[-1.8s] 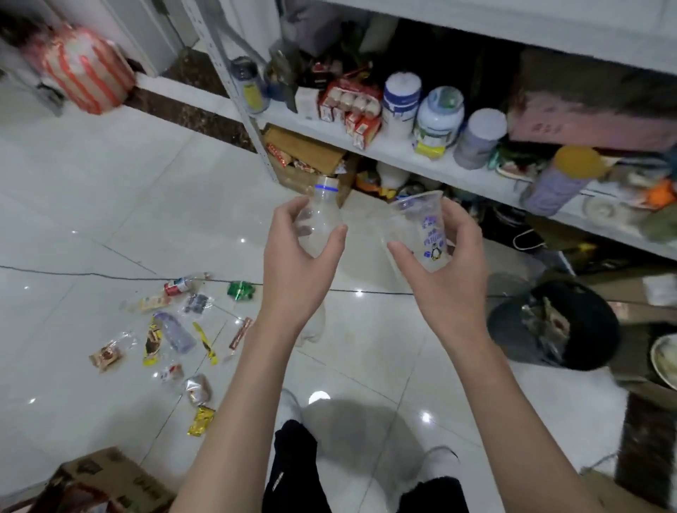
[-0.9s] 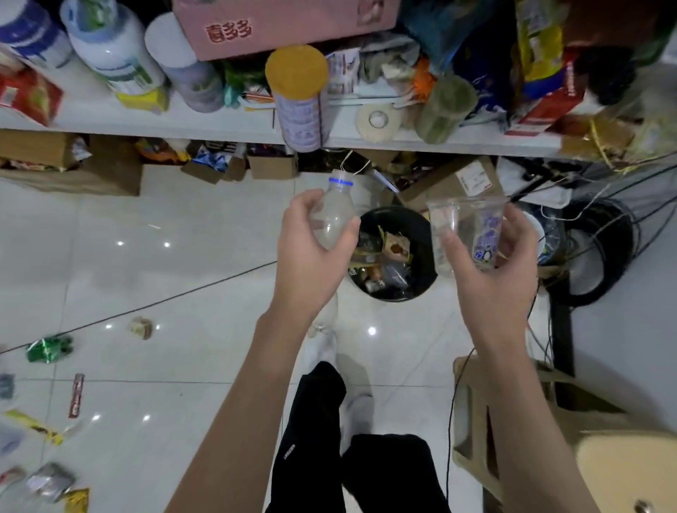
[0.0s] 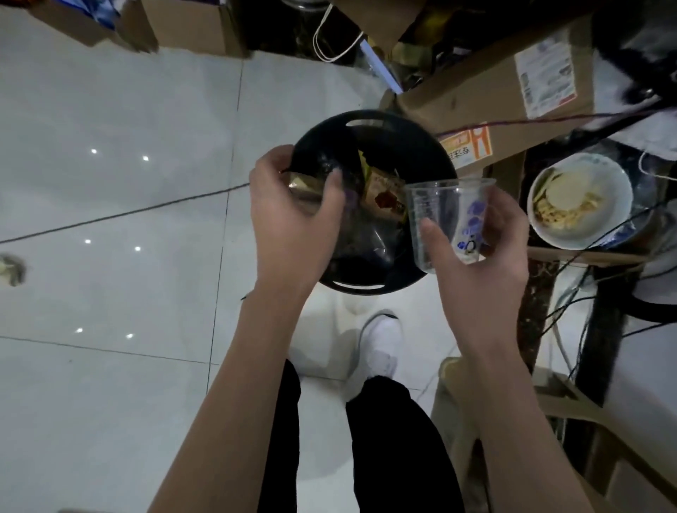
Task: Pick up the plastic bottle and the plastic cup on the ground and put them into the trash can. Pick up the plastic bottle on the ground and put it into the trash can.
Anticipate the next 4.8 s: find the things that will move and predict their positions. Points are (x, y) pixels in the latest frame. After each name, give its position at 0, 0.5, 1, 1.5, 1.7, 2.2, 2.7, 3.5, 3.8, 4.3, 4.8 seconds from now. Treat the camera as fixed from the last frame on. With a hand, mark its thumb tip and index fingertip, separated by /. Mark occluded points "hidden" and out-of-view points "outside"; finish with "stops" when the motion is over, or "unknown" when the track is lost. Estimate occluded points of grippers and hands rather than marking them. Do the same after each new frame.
clear plastic cup with penguin print: (450, 224) (376, 191) (376, 191) hidden hidden hidden hidden hidden hidden hidden hidden
left hand: (335, 170)/(299, 148) (280, 143)/(242, 116) unknown
right hand: (433, 221)/(493, 190) (425, 177)/(490, 139) unknown

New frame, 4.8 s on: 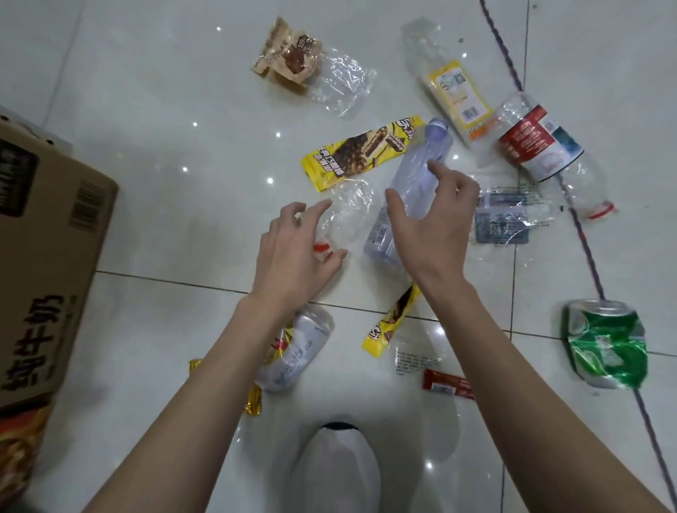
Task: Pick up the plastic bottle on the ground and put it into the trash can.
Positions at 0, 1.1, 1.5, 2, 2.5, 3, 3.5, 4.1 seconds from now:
crushed clear bottle with red and white label: (341, 217) outside hidden hidden hidden hidden hidden hidden
purple-tinted plastic bottle: (410, 188) outside hidden hidden hidden hidden hidden hidden

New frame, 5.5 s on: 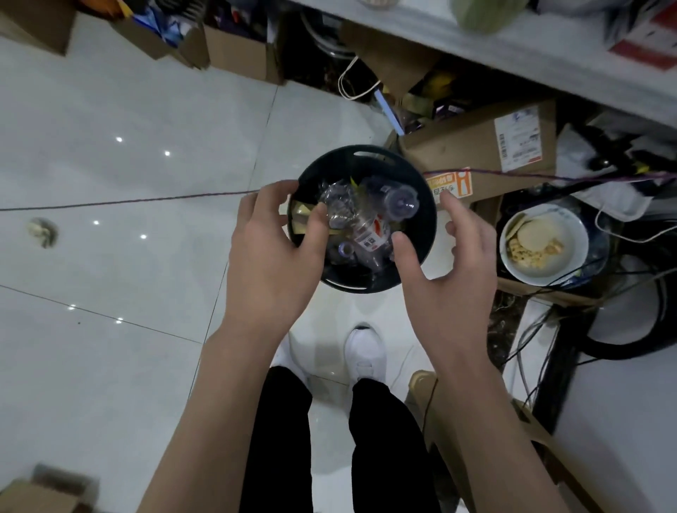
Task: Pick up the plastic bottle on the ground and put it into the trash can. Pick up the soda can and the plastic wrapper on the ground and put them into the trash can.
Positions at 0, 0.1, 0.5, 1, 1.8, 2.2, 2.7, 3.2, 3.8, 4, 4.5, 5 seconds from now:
left hand: (318, 202)/(299, 179) (318, 192)/(293, 164) unknown
right hand: (400, 236)/(443, 195) (413, 226)/(464, 178) unknown

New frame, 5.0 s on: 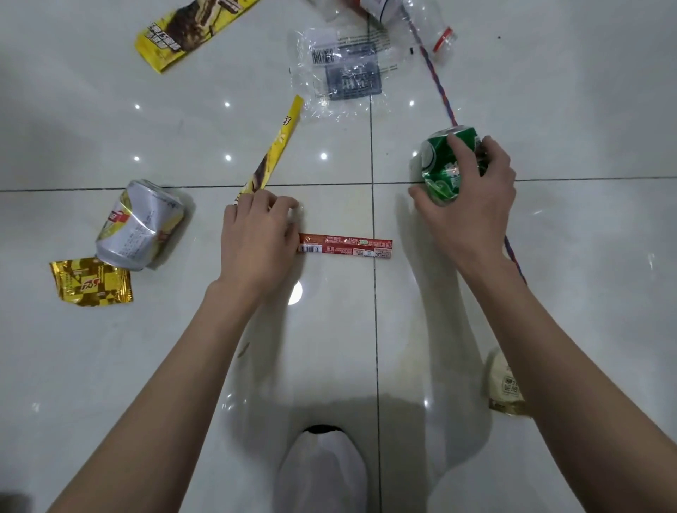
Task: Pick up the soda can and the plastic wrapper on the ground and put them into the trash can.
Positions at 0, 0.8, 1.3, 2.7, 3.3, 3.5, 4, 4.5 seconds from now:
crushed green soda can: (453, 164) (501, 140) hidden hidden hidden hidden hidden hidden
small clear plastic wrapper: (286, 215) (307, 202) hidden hidden hidden hidden hidden hidden
left hand: (286, 225)/(286, 207) (317, 189)/(323, 161) unknown
right hand: (417, 185)/(453, 137) (457, 185)/(526, 98) unknown

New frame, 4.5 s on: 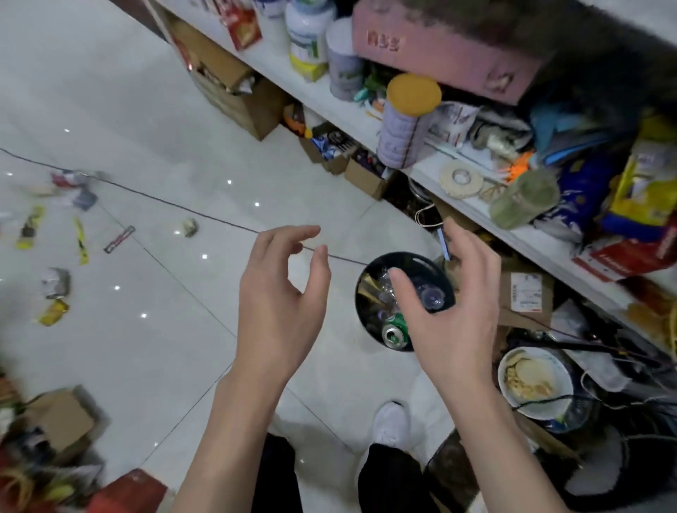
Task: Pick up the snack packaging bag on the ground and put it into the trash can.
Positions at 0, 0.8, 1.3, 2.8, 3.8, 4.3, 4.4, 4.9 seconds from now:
red stick wrapper: (120, 239) (120, 239) (120, 239) (120, 239) (140, 236) (115, 219) (95, 214) outside
beige snack packet: (189, 226) (189, 226) (189, 226) (189, 226) (187, 227) (159, 209) (141, 199) outside

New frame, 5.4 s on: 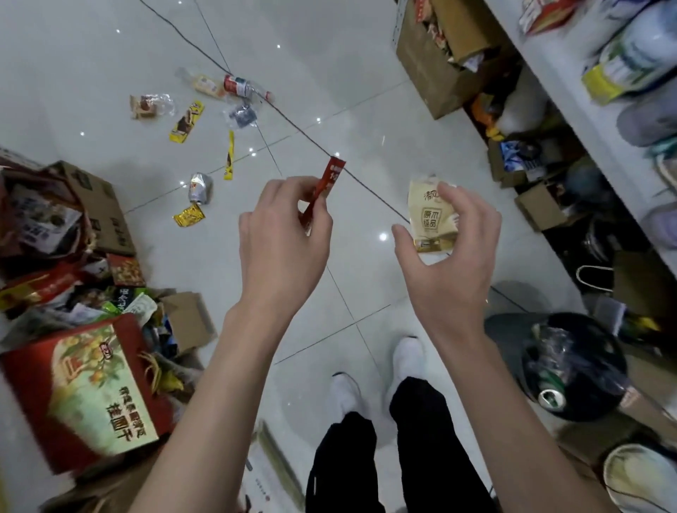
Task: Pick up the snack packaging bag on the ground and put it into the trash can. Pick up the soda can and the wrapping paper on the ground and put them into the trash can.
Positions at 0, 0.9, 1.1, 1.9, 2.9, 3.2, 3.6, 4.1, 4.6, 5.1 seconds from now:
red stick wrapper: (322, 191) (614, 372) (600, 359) hidden hidden hidden hidden hidden hidden hidden
beige snack packet: (433, 215) outside (674, 445) (633, 375) hidden hidden hidden hidden hidden hidden
left hand: (320, 196)/(326, 187) (618, 379)/(609, 369) (606, 367)/(597, 356) (627, 333)/(621, 322) unknown
right hand: (398, 232)/(439, 192) outside (648, 439)/outside (663, 377)/outside unknown

